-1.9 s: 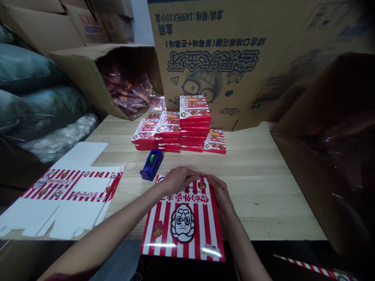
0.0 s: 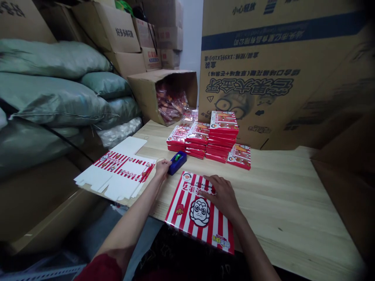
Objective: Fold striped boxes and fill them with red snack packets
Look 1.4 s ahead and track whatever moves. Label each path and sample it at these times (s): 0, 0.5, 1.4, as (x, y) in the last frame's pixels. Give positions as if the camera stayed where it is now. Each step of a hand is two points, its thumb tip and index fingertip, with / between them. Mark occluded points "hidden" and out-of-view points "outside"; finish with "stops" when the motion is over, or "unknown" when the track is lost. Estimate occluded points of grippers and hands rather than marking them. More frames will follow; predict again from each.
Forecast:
left hand: (172, 159)/(171, 160) (166, 164)/(166, 164) (209, 166)/(219, 162)

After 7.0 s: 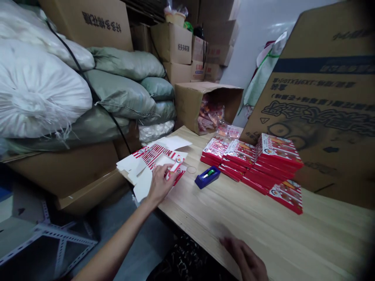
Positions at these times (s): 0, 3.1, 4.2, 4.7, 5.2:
striped folding box with white flaps: (159, 162) outside outside outside outside
left hand: (176, 172)/(174, 167) outside (200, 263)/(208, 241) (215, 269)/(222, 248) (194, 257)/(206, 234)
right hand: (233, 240)/(225, 240) outside outside outside/(276, 270) outside/(212, 259)

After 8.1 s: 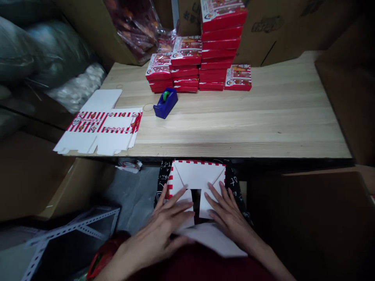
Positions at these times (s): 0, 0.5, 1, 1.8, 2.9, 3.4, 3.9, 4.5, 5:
striped folding box with white flaps: (196, 199) (198, 193) (199, 196) (196, 196) (195, 201) (196, 201) (205, 213) (204, 205) (203, 203)
left hand: (193, 247)/(200, 217) (194, 197)/(196, 191) unknown
right hand: (214, 211)/(205, 196) (216, 198)/(211, 195) (229, 207)/(220, 208) (209, 197)/(206, 194) (210, 195)/(207, 196) (212, 190)/(218, 175) (221, 221)/(235, 189) (215, 211)/(230, 188) (216, 203)/(224, 191)

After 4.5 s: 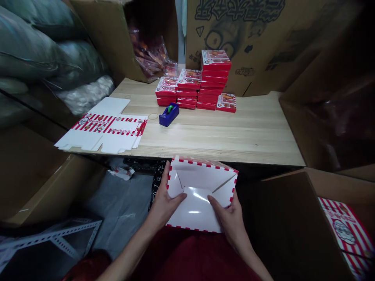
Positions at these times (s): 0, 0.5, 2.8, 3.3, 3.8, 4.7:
striped folding box with white flaps: (199, 197) (199, 196) (215, 129) (218, 120) stops
bunch of red snack packets: (216, 61) (216, 61) (216, 61) (216, 61) (218, 52) (295, 81)
left hand: (185, 192)/(167, 163) (189, 193)/(171, 163) (174, 102)/(175, 105) (207, 45)/(204, 62) (222, 49)/(217, 60) outside
right hand: (210, 193)/(221, 181) (210, 189)/(216, 185) (240, 120)/(237, 116) (261, 66)/(252, 75) (243, 43)/(237, 29) (310, 68)/(335, 52)

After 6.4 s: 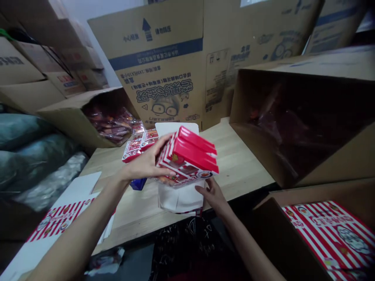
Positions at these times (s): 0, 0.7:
bunch of red snack packets: (187, 156) (171, 181)
left hand: (174, 176)/(177, 135) (174, 191)/(177, 167)

